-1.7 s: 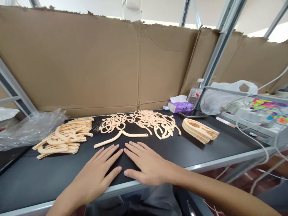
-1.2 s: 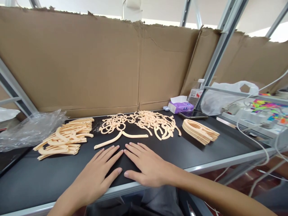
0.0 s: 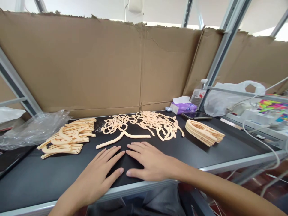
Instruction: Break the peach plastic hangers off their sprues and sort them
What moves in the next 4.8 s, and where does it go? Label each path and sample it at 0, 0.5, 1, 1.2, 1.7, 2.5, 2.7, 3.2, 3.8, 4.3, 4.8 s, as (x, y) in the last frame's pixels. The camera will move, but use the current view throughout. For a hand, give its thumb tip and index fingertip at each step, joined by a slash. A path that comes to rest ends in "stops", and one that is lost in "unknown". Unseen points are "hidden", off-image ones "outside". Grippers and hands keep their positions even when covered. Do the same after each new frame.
peach plastic hanger body with hook: (123, 133) (124, 132) (124, 131) (123, 128) (122, 123) (125, 118) (122, 122) (117, 124) (120, 128) (118, 128) (114, 126)
peach plastic hanger arm extension: hidden hidden hidden hidden hidden hidden hidden hidden (149, 127) (146, 121) (142, 122)
left hand: (120, 171)/(125, 152) (120, 171)/(125, 153) (121, 171)/(125, 154) (121, 171)/(125, 153) (121, 171)/(125, 153) (122, 121)/(118, 119) (125, 128)/(123, 127) (117, 128)/(115, 131) (121, 131)/(116, 137) (122, 132)/(113, 137) (119, 130)/(111, 134)
right hand: (128, 173)/(125, 151) (130, 137)/(134, 139) (132, 135)/(134, 138) (132, 133)/(133, 135) (132, 132)/(133, 133) (134, 127)/(135, 128) (132, 131)/(132, 131) (150, 117)/(148, 121) (145, 127)/(148, 132) (143, 119)/(143, 123) (139, 121)/(139, 122)

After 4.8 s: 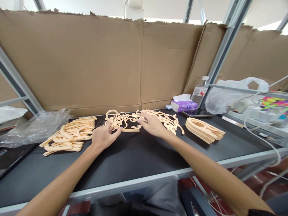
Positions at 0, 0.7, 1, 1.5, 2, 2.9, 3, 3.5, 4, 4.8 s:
peach plastic hanger arm extension: (142, 121) (142, 126) (142, 129) (143, 131) (143, 131) (141, 130) (141, 130) (141, 132) stops
right hand: (139, 120)/(139, 120) (141, 126)/(140, 128) (140, 130)/(143, 134) (140, 130)/(145, 134) (139, 131)/(145, 135) (138, 132)/(140, 134) (139, 131)/(141, 134) (141, 132)/(145, 135) (144, 131)/(145, 135) (141, 132)/(144, 136)

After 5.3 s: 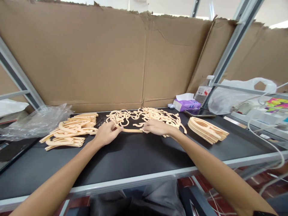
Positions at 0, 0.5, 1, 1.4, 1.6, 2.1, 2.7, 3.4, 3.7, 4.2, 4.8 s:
right hand: (144, 129)/(149, 133) (144, 130)/(150, 133) (146, 131)/(151, 132) (147, 131)/(152, 132) (146, 131)/(152, 133) (146, 132)/(152, 132) (147, 133)/(153, 134) (145, 134)/(149, 138) (142, 135)/(149, 139) (143, 133)/(148, 137) (143, 130)/(147, 134)

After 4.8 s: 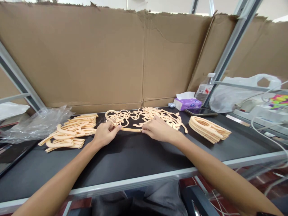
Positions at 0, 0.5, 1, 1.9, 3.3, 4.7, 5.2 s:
peach plastic hanger body with hook: (115, 124) (104, 117) (113, 121) (101, 114) (119, 126) (122, 127) (123, 128)
peach plastic hanger arm extension: (146, 130) (148, 114) (149, 121) (151, 98) (154, 121) hidden hidden
peach plastic hanger arm extension: hidden hidden hidden hidden (158, 99) (131, 127) (110, 118)
left hand: (119, 126)/(111, 131) (113, 118)/(103, 127) (119, 124)/(109, 130) (110, 113)/(108, 119) (125, 127)/(118, 132) (127, 123)/(130, 125) (111, 112)/(112, 112)
right hand: (143, 130)/(148, 134) (147, 117)/(146, 111) (143, 118)/(144, 119) (166, 97)/(151, 108) (158, 101)/(158, 102) (126, 126)/(128, 126) (124, 130)/(127, 128)

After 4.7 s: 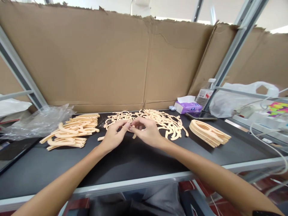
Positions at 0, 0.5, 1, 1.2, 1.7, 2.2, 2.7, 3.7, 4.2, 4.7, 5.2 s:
peach plastic hanger body with hook: (125, 127) (124, 128) (125, 126) (124, 124) (126, 115) (127, 115) (125, 113) (129, 117) (141, 115) (144, 115) (142, 118)
peach plastic hanger arm extension: (133, 128) (113, 118) (110, 118) (110, 116) (113, 120) (114, 123) (112, 121) (111, 122) (113, 120) (120, 130) (119, 134)
left hand: (129, 124)/(132, 126) (114, 112)/(114, 113) (114, 114)/(114, 113) (114, 116)/(114, 112) (118, 119)/(117, 126) (119, 122)/(116, 129) (116, 119)/(115, 126) (122, 124)/(119, 131) (117, 119)/(118, 125) (124, 130)/(122, 136) (122, 133)/(123, 135)
right hand: (129, 127)/(131, 127) (125, 130)/(128, 129) (127, 128)/(129, 130) (127, 125)/(129, 128) (131, 119)/(130, 120) (132, 119)/(131, 119) (132, 118)/(132, 116) (129, 120)/(129, 119) (137, 114)/(139, 115) (143, 114)/(143, 114) (140, 116)/(141, 117)

